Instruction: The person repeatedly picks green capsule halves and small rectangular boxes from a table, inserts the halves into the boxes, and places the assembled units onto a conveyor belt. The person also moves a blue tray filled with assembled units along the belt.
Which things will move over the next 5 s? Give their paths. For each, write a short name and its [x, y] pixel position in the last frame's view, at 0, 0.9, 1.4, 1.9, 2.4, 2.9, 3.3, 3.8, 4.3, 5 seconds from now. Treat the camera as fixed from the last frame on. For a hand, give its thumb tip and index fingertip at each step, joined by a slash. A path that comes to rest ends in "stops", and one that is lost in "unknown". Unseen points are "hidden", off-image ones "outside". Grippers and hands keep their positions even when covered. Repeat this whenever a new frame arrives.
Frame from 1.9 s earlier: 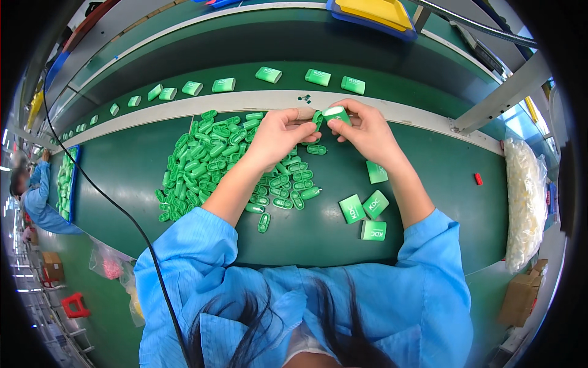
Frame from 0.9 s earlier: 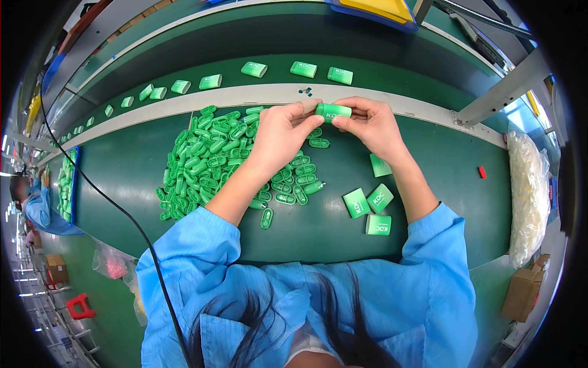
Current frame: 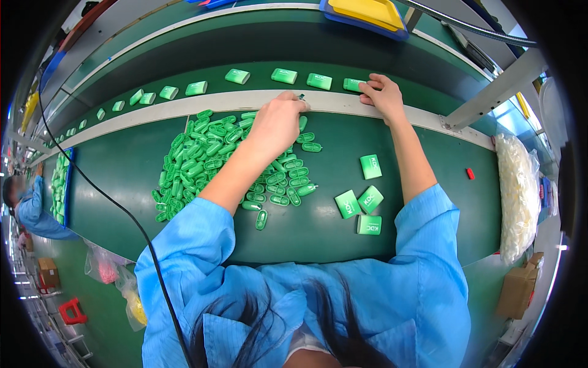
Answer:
green KDC box: [354, 85] [330, 86] stops
green KDC box: [370, 167] [333, 121] [332, 121] [328, 122] [352, 86] stops
green KDC box: [347, 204] [347, 204] [347, 204] [347, 204] [347, 204] [345, 157] [332, 125] [333, 122] [330, 120] [328, 103]
green capsule half: hidden hidden hidden hidden [307, 136] [321, 132] [310, 115] [315, 117] [318, 117] [326, 102]
left hand: [294, 114]/[306, 109] [315, 122]/[317, 115] [316, 126]/[312, 115] [316, 132]/[315, 106] [298, 144]/[299, 131] [312, 140]/[313, 128] [308, 113]/[310, 109] [316, 124]/[314, 117] [316, 127]/[314, 113] [319, 133]/[309, 96]
right hand: [362, 82]/[367, 76] [331, 128]/[329, 120] [331, 127]/[328, 114] [331, 127]/[333, 114] [371, 90]/[378, 80] [342, 163]/[349, 150] [328, 122]/[330, 108] [333, 125]/[331, 112] [334, 127]/[334, 113] [338, 105]/[340, 97]

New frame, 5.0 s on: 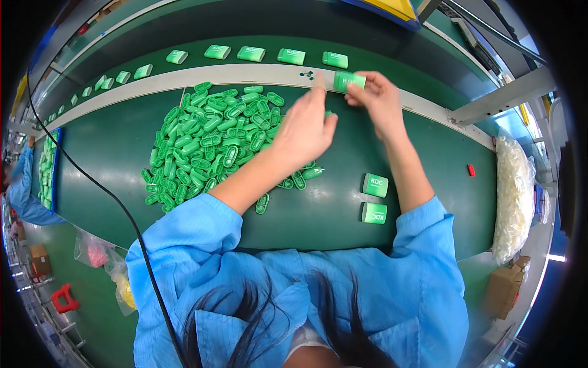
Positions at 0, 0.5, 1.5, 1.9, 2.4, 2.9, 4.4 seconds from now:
green KDC box: [349, 82] [372, 65] stops
green KDC box: [375, 185] [375, 185] [342, 95] [337, 101] [340, 105] [338, 104] [354, 61]
green KDC box: [374, 213] [374, 213] [374, 213] [374, 213] [374, 213] [374, 213] [349, 105]
green capsule half: [336, 126] [336, 126] [345, 99] [342, 92] [341, 97] [336, 97] hidden
left hand: [329, 112]/[322, 73] [318, 114]/[333, 102] [326, 103]/[327, 94] [324, 99]/[325, 89] [326, 107]/[327, 93] [324, 111]/[324, 88] [326, 106]/[327, 100]
right hand: [350, 86]/[352, 78] [389, 104]/[388, 99] [346, 95]/[339, 90] [339, 107]/[340, 99] [342, 111]/[340, 98] [342, 109]/[341, 96] [352, 110]/[347, 99]

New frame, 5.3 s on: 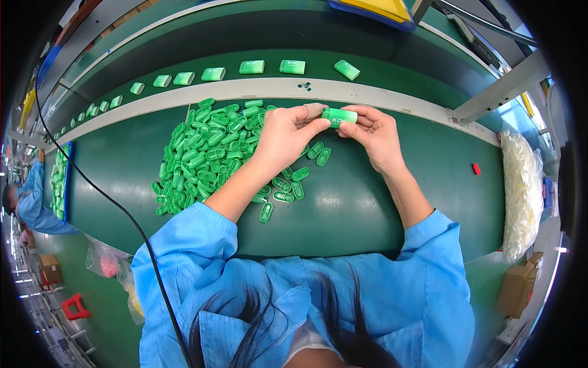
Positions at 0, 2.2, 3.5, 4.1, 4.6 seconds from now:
green KDC box: [342, 118] [171, 124] stops
left hand: [325, 122]/[322, 106] [78, 220]/[78, 221] [72, 212]/[65, 212] stops
right hand: [342, 124]/[341, 108] [380, 133]/[380, 130] [364, 133]/[370, 128] stops

